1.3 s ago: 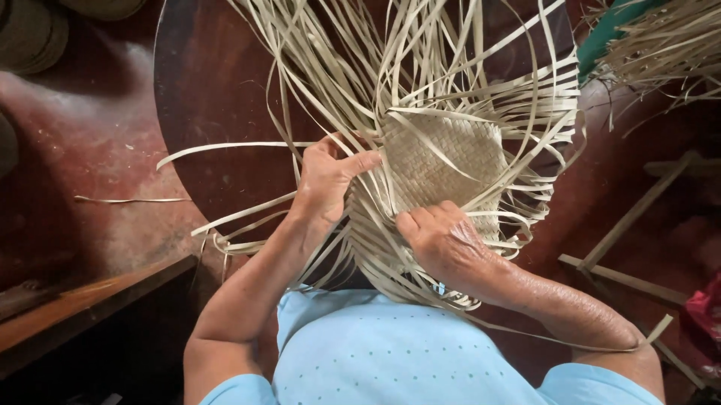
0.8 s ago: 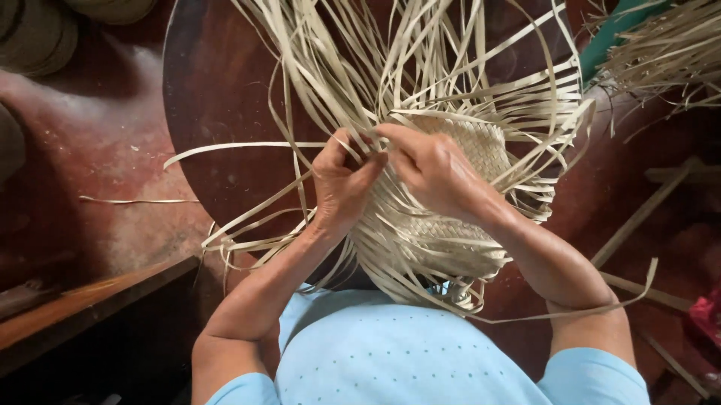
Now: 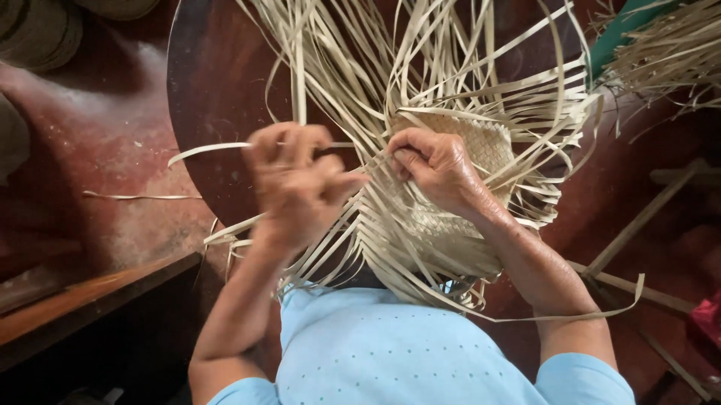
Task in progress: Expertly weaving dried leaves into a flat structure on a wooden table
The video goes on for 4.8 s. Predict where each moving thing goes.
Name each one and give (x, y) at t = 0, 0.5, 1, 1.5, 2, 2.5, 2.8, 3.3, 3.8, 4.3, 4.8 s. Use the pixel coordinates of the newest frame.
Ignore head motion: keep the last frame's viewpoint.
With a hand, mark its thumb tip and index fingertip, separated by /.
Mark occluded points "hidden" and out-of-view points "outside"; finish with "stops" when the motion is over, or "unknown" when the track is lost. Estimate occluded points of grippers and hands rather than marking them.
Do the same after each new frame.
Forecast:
left hand: (365, 176)/(329, 181) (277, 169)/(257, 158) (364, 167)/(360, 170) (367, 169)/(367, 172) (364, 161)/(362, 169) (376, 159)/(377, 169) (377, 159)/(378, 161) (372, 156)/(374, 157) (378, 164)/(372, 169) (365, 157)/(362, 169) (373, 150)/(363, 169)
right hand: (396, 152)/(386, 153) (406, 174)/(420, 180) (399, 191)/(409, 204) (366, 152)/(367, 153) (366, 139)/(361, 150) (386, 183)/(387, 187) (391, 180)/(394, 166) (393, 181)/(391, 183) (378, 146)/(359, 138) (387, 165)/(382, 164) (405, 187)/(401, 180)

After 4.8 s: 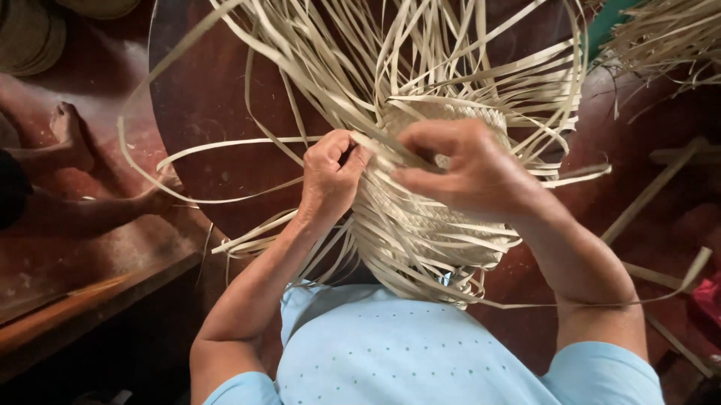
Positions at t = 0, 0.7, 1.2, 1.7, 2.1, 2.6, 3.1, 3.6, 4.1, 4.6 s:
left hand: (366, 145)/(356, 164) (373, 150)/(363, 164) (384, 155)/(364, 174) (370, 143)/(364, 166) (380, 140)/(377, 154) (385, 142)/(382, 148) (385, 146)/(379, 160) (383, 148)/(384, 151) (376, 142)/(367, 159) (394, 142)/(395, 146)
right hand: (399, 182)/(394, 175) (396, 167)/(389, 167) (377, 128)/(378, 140) (395, 174)/(409, 187) (418, 160)/(413, 151) (407, 170)/(407, 175) (399, 134)/(388, 135) (406, 136)/(407, 138) (392, 117)/(400, 129) (424, 209)/(472, 131)

